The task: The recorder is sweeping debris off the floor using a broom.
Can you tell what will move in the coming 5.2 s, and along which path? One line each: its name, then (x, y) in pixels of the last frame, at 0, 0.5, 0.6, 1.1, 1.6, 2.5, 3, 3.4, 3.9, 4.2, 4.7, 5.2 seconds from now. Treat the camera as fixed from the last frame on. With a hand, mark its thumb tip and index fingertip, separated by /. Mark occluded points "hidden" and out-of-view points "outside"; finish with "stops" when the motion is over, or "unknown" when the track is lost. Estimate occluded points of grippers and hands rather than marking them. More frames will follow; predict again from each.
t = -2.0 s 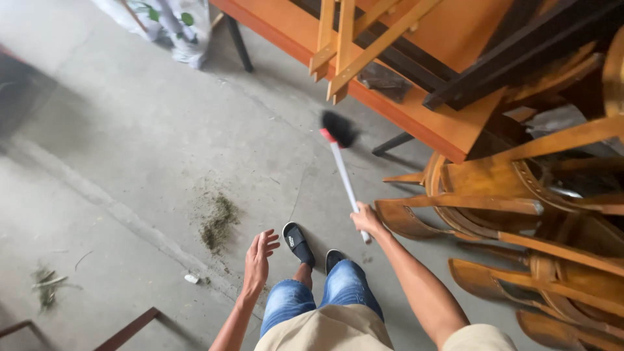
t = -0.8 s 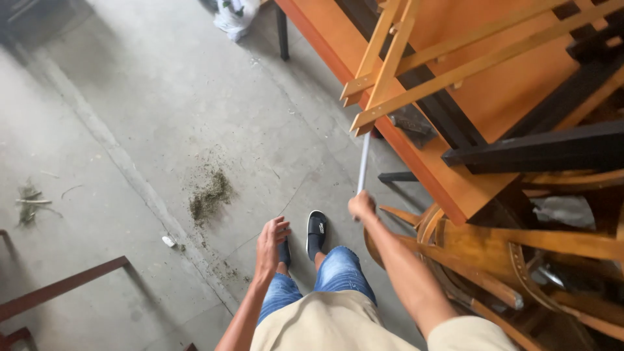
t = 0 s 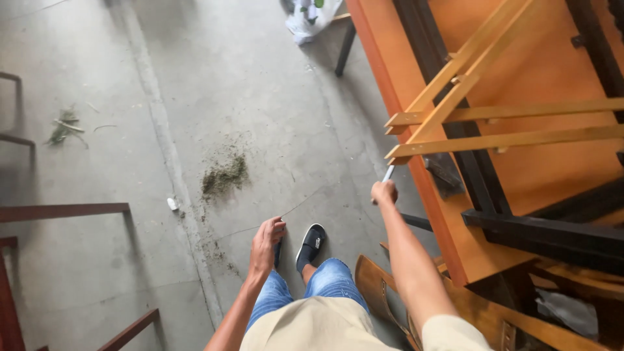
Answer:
broom with grey handle and red-black head: (390, 172) (307, 164) (305, 170) (364, 197) (266, 168) (217, 167) (267, 171) (202, 177) (161, 216) (179, 304) outside (204, 275)
left hand: (269, 223)/(280, 217) (271, 220)/(282, 215) (274, 215)/(285, 210) (254, 212)/(268, 208) (224, 206)/(240, 203) (189, 214)/(208, 208) (157, 216)/(176, 208) (169, 229)/(184, 219) (194, 280)/(201, 266) (204, 320)/(209, 301) outside outside
right hand: (379, 182)/(378, 188) (334, 210)/(334, 213) (339, 225)/(337, 217) (343, 232)/(342, 235) (284, 207)/(285, 212) (235, 193)/(239, 196) (257, 200)/(257, 202) (221, 182)/(223, 182) (216, 224)/(214, 220) (222, 267)/(224, 267) (269, 336)/(272, 331) (236, 246)/(236, 241)

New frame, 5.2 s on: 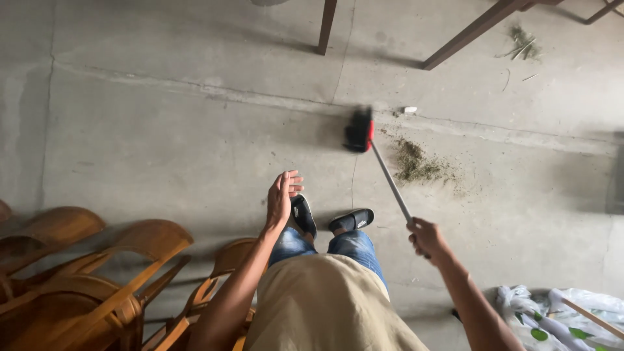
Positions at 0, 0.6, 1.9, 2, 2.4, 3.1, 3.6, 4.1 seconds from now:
broom with grey handle and red-black head: (388, 177) (246, 166) (227, 66) (251, 61) (367, 87) (311, 74) (310, 60) outside
left hand: (285, 173)/(296, 172) (250, 186)/(264, 181) (222, 97)/(236, 101) (227, 87)/(240, 91) (262, 51)/(273, 58) (265, 37)/(277, 49) (178, 16)/(198, 28) (100, 9)/(127, 21)
right hand: (409, 227)/(407, 221) (290, 186)/(291, 193) (256, 86)/(261, 92) (276, 86)/(281, 93) (366, 128)/(365, 130) (335, 110)/(333, 112) (306, 104)/(306, 107) (158, 32)/(162, 39)

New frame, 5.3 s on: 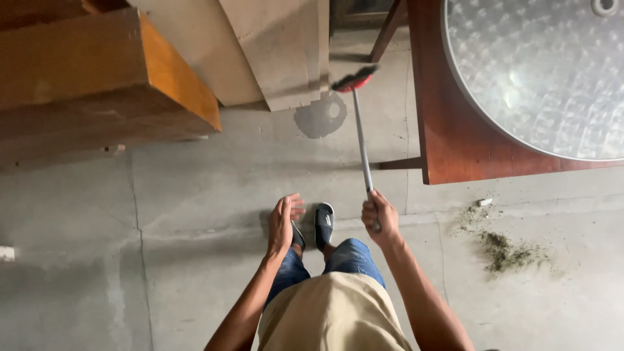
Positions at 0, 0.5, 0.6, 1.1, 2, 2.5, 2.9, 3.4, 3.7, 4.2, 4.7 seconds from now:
broom with grey handle and red-black head: (362, 143) (357, 116) (360, 134) (385, 110) (365, 121) (345, 162) (370, 231) (455, 286) (466, 230) (491, 265) (519, 229)
left hand: (286, 199)/(297, 194) (276, 175)/(288, 176) (277, 160)/(289, 162) (291, 126)/(302, 133) (274, 133)/(286, 140) (302, 158)/(312, 163) (334, 209)/(341, 209) (410, 262)/(410, 261) (426, 258)/(425, 259) (477, 232)/(472, 237) (498, 232)/(490, 236)
right hand: (374, 193)/(371, 193) (362, 148)/(362, 153) (358, 167)/(357, 171) (380, 155)/(378, 163) (361, 152)/(358, 156) (332, 212)/(333, 206) (381, 278)/(382, 286) (442, 342)/(440, 329) (468, 285)/(460, 273) (491, 316)/(483, 310) (517, 286)/(510, 279)

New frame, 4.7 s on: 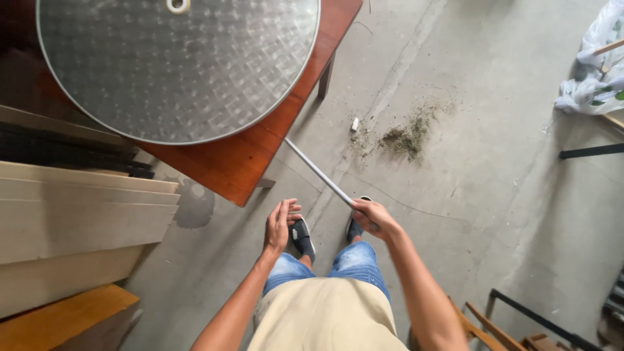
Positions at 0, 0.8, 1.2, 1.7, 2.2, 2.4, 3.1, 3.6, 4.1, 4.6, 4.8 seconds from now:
broom with grey handle and red-black head: (314, 168) (403, 139) (402, 172) (447, 99) (437, 164) (469, 128) (494, 176) (501, 119) (476, 209) (473, 245) (467, 183)
pile of grass clippings and dirt: (406, 138) (406, 138) (406, 138) (406, 138) (406, 138) (468, 102) (499, 66) (515, 33) (440, 75) stops
small white scrap: (355, 124) (355, 124) (355, 124) (460, 40) (428, 37) stops
left hand: (283, 201)/(295, 200) (357, 168)/(363, 167) (360, 164)/(366, 162) (364, 165)/(370, 164) (376, 153)/(380, 153) (379, 153)/(383, 154) (402, 138)/(405, 143) (411, 111)/(413, 121) (446, 93)/(444, 107) (469, 124)/(461, 138) (477, 136)/(466, 150)
right hand: (355, 204)/(348, 203) (446, 175)/(438, 172) (456, 181)/(447, 179) (480, 134)/(477, 135) (496, 172)/(487, 172) (514, 147)/(508, 147) (561, 187)/(549, 185) (513, 168)/(509, 163) (461, 283)/(464, 278) (434, 240)/(431, 242) (435, 206)/(435, 205)

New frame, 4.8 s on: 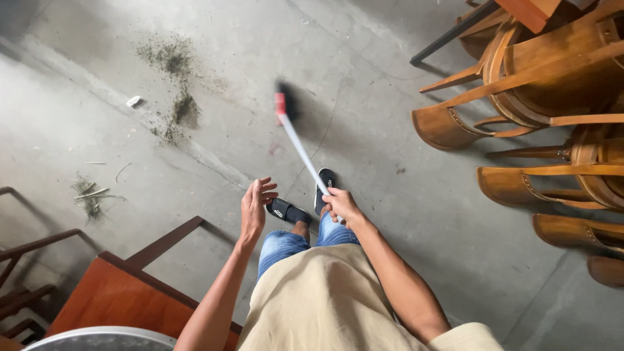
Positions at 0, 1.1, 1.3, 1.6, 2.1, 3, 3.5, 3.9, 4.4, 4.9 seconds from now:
broom with grey handle and red-black head: (303, 155) (403, 122) (442, 97) (392, 103) (373, 84) (276, 63) outside outside outside outside
left hand: (256, 181)/(270, 178) (354, 142)/(359, 144) (347, 140)/(353, 141) (341, 141)/(347, 142) (315, 121)/(325, 122) (246, 47)/(262, 54) (237, 37)/(252, 45) outside outside outside
right hand: (325, 197)/(324, 190) (428, 183)/(421, 174) (430, 153)/(430, 151) (393, 143)/(390, 142) (397, 146)/(396, 135) (318, 101)/(314, 95) (380, 33)/(384, 40) (349, 22)/(351, 28) (350, 4)/(348, 2) outside

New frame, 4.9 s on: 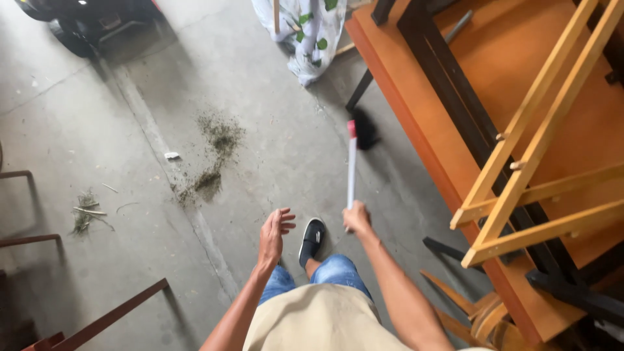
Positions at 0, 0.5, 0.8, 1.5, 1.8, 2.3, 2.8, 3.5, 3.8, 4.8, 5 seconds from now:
broom with grey handle and red-black head: (352, 173) (312, 152) (338, 94) (277, 105) (252, 128) (224, 104) (242, 76) (198, 86) (229, 86) (171, 117) (180, 147)
pile of grass clippings and dirt: (215, 158) (215, 158) (215, 158) (215, 158) (215, 158) (215, 158) (215, 158) (215, 158) (215, 158) (153, 167) (139, 175)
left hand: (277, 212)/(289, 209) (253, 199)/(267, 196) (235, 180)/(249, 179) (191, 139)/(208, 142) (195, 120)/(214, 123) (174, 141)/(193, 142) (157, 137)/(178, 137) (172, 122)/(188, 119) (182, 147)/(195, 140) (190, 220)/(199, 207) (194, 229)/(204, 215)
right hand: (346, 210)/(346, 213) (328, 202)/(325, 197) (319, 130)/(320, 133) (273, 147)/(272, 150) (270, 179)/(276, 172) (228, 140)/(230, 140) (251, 121)/(256, 115) (246, 108)/(246, 105) (247, 121)/(249, 121) (217, 117)/(220, 117) (244, 140)/(240, 138)

